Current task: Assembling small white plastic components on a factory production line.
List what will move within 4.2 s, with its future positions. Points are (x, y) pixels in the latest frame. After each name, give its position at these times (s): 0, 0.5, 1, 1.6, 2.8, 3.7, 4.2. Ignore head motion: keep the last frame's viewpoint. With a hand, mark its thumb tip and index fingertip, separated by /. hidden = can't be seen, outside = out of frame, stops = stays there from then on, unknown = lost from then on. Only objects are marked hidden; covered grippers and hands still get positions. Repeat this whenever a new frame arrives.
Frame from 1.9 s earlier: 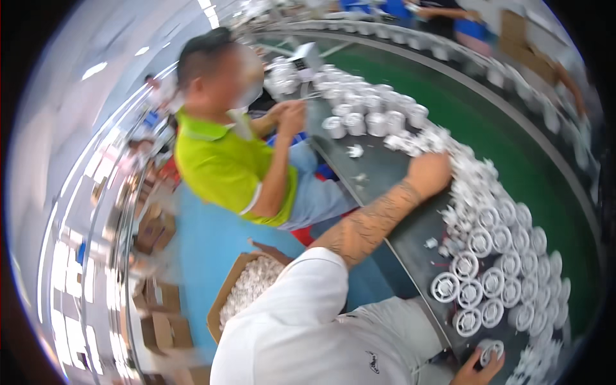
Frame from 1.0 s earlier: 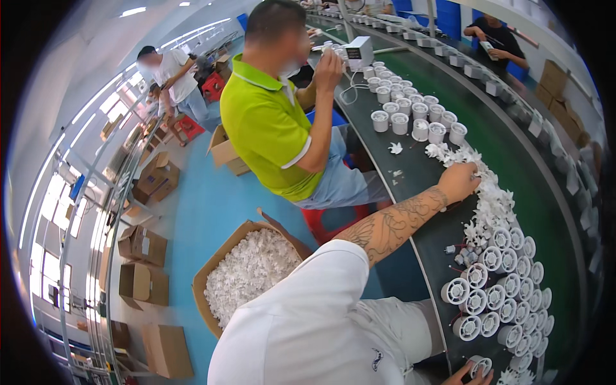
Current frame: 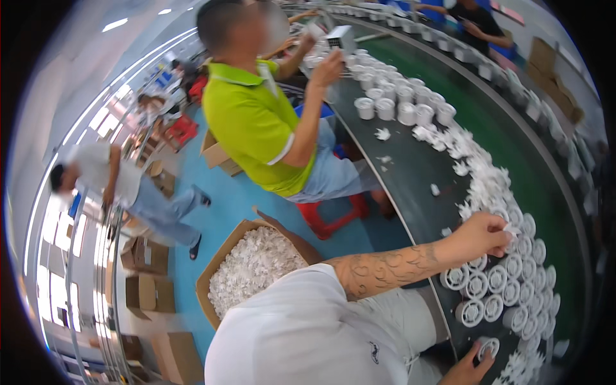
white cylindrical fan housing: (487, 349) (489, 352) (483, 360) (477, 362) outside outside outside
white cylindrical fan housing: hidden (570, 335) (570, 335) (570, 335) (570, 335) (581, 292) (498, 354)
small white fan impeller: (510, 231) (481, 365) (475, 369) (465, 370) hidden hidden hidden
left hand: (506, 233)/(504, 236) (476, 353)/(486, 354) (472, 361)/(482, 359) (470, 361)/(482, 357) (454, 363)/(479, 354) (430, 217)/(435, 210) (451, 200)/(460, 196)
right hand: (478, 338)/(492, 341) (506, 366)/(504, 342) (502, 373)/(500, 347) (496, 374)/(494, 348) outside (576, 310)/(580, 309) (470, 366)/(483, 367)

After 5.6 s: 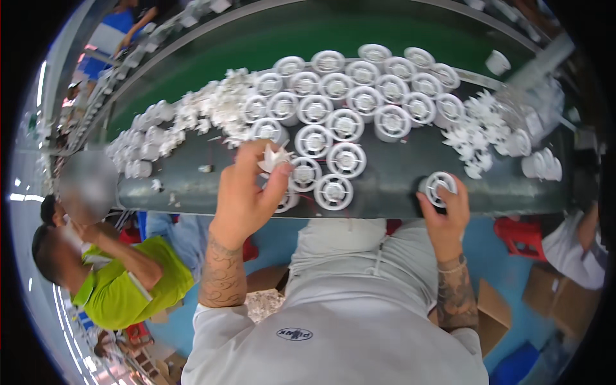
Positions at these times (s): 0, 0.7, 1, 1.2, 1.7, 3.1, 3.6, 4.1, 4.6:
white cylindrical fan housing: (439, 189) (479, 214) (469, 220) (467, 221) (468, 218) (543, 175) hidden hidden hidden
small white fan impeller: (275, 159) (460, 236) (453, 240) (450, 241) (449, 231) hidden hidden hidden hidden
left hand: (283, 168)/(277, 154) (438, 229)/(452, 221) (436, 235)/(447, 230) (436, 235)/(443, 230) (441, 222)/(449, 188) (335, 253)/(334, 247) (280, 311)/(266, 319) (275, 304)/(263, 298) (278, 308)/(264, 302)
right hand: (421, 196)/(439, 186) (501, 203)/(470, 178) (498, 214)/(460, 186) (499, 213)/(461, 187) (496, 215)/(469, 191) (534, 176)/(546, 160) (493, 165)/(505, 148) (484, 178)/(492, 159) (465, 191)/(469, 170)

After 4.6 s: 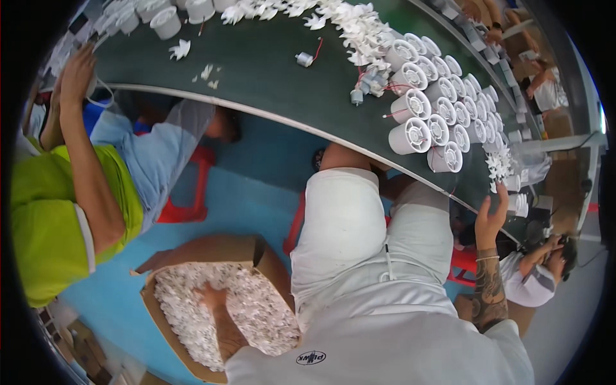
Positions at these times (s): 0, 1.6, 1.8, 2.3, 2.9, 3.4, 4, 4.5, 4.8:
white cylindrical fan housing: hidden (509, 115) (509, 115) (509, 115) (509, 115) (448, 64) (504, 147) (482, 176) (477, 175)
handful of white fan impellers: hidden hidden hidden hidden hidden hidden (227, 48) (292, 17) (292, 17)
left hand: (221, 297)/(202, 287) (142, 189)/(137, 186) (201, 296)/(187, 307) (226, 294)/(206, 301) (230, 303)/(219, 305) (210, 309)/(206, 307) (212, 47)/(205, 31) (286, 34)/(277, 11) (259, 76)/(246, 57)
right hand: (487, 194)/(495, 180) (482, 191)/(491, 179) (477, 183)/(484, 170) (480, 183)/(485, 172) (492, 141)/(499, 127) (442, 60)/(440, 49) (503, 156)/(506, 140) (478, 188)/(484, 166) (465, 181)/(473, 165)

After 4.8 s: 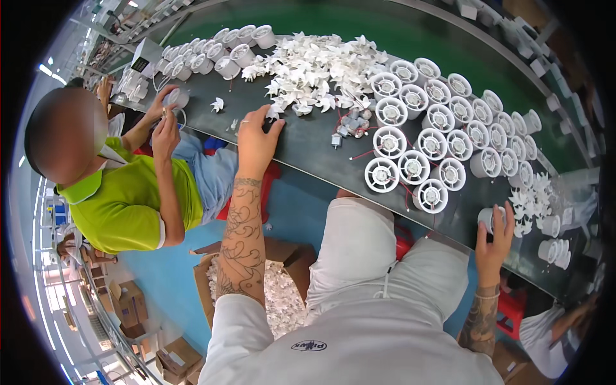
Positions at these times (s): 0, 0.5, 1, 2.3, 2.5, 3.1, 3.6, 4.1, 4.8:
white cylindrical fan housing: (492, 220) (479, 229) (488, 217) (490, 253) (493, 262) (480, 265) (474, 268) (473, 272) (543, 275)
small white fan impeller: (273, 113) (244, 139) (264, 152) (477, 284) (481, 289) (477, 285) (469, 285) hidden hidden
left hand: (279, 120)/(269, 106) (249, 135)/(248, 132) (272, 148)/(271, 157) (463, 274)/(476, 272) (470, 286)/(482, 282) (464, 280)/(478, 276) (462, 280)/(462, 277) (464, 281)/(462, 272) (445, 276)/(457, 259)
right hand: (485, 225)/(496, 206) (461, 235)/(479, 231) (471, 222)/(486, 220) (511, 251)/(496, 236) (514, 261)/(497, 245) (505, 263)/(486, 247) (501, 269)/(484, 251) (495, 275)/(484, 270) (540, 271)/(545, 277)

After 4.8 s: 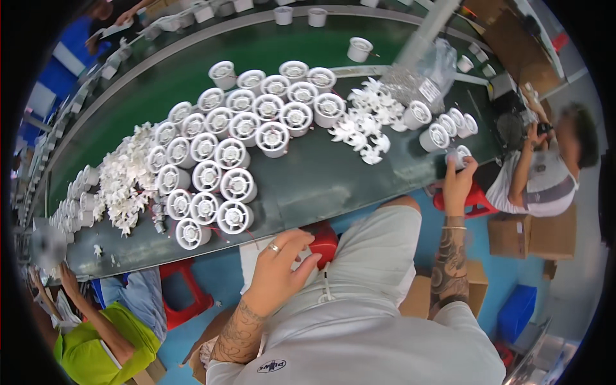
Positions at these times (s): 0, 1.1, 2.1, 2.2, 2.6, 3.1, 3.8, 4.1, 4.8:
white cylindrical fan housing: (459, 157) hidden (459, 142) stops
white cylindrical fan housing: (359, 49) (211, 57) (319, 185) (320, 185) (344, 176) (339, 203) (322, 206) (324, 213) (329, 215)
small white fan impeller: hidden (139, 221) (172, 222) (208, 203) (334, 197) (337, 226) (316, 227) (317, 235) (324, 233)
left hand: (319, 259)/(312, 239) (147, 223)/(135, 223) (176, 221)/(175, 213) (205, 206)/(207, 198) (327, 210)/(328, 195) (331, 235)/(327, 228) (309, 230)/(305, 228) (310, 235)/(297, 237) (318, 237)/(304, 222)
right hand: (450, 158)/(462, 157) (210, 61)/(215, 47) (309, 200)/(318, 187) (310, 201)/(317, 187) (351, 175)/(344, 168) (354, 189)/(337, 185) (340, 188)/(319, 186) (342, 194)/(328, 194) (344, 191)/(317, 196)

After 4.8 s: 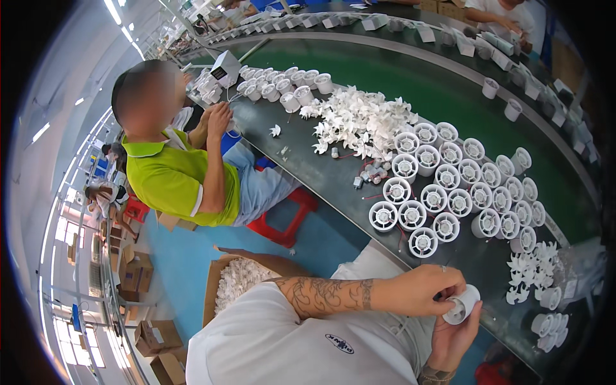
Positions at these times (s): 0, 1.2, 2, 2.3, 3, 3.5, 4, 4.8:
white cylindrical fan housing: (461, 304) (533, 321) stops
white cylindrical fan housing: (521, 160) (521, 160) (508, 146) (487, 303) (453, 280) (451, 272) (444, 285) (445, 293)
small white fan impeller: hidden hidden hidden (328, 151) (307, 148) (361, 165) (460, 308) (462, 308)
left hand: (448, 310)/(454, 294) (403, 239)/(409, 235) (343, 170)/(342, 161) (327, 160)/(323, 147) (311, 151)/(307, 145) (360, 168)/(360, 158) (451, 301)/(465, 298) (453, 303)/(462, 296)
right hand: (484, 300)/(468, 285) (520, 343)/(535, 330) (499, 130)/(502, 122) (487, 271)/(504, 256) (455, 281)/(471, 280) (458, 281)/(473, 279) (498, 299)/(488, 290) (501, 298)/(483, 276)

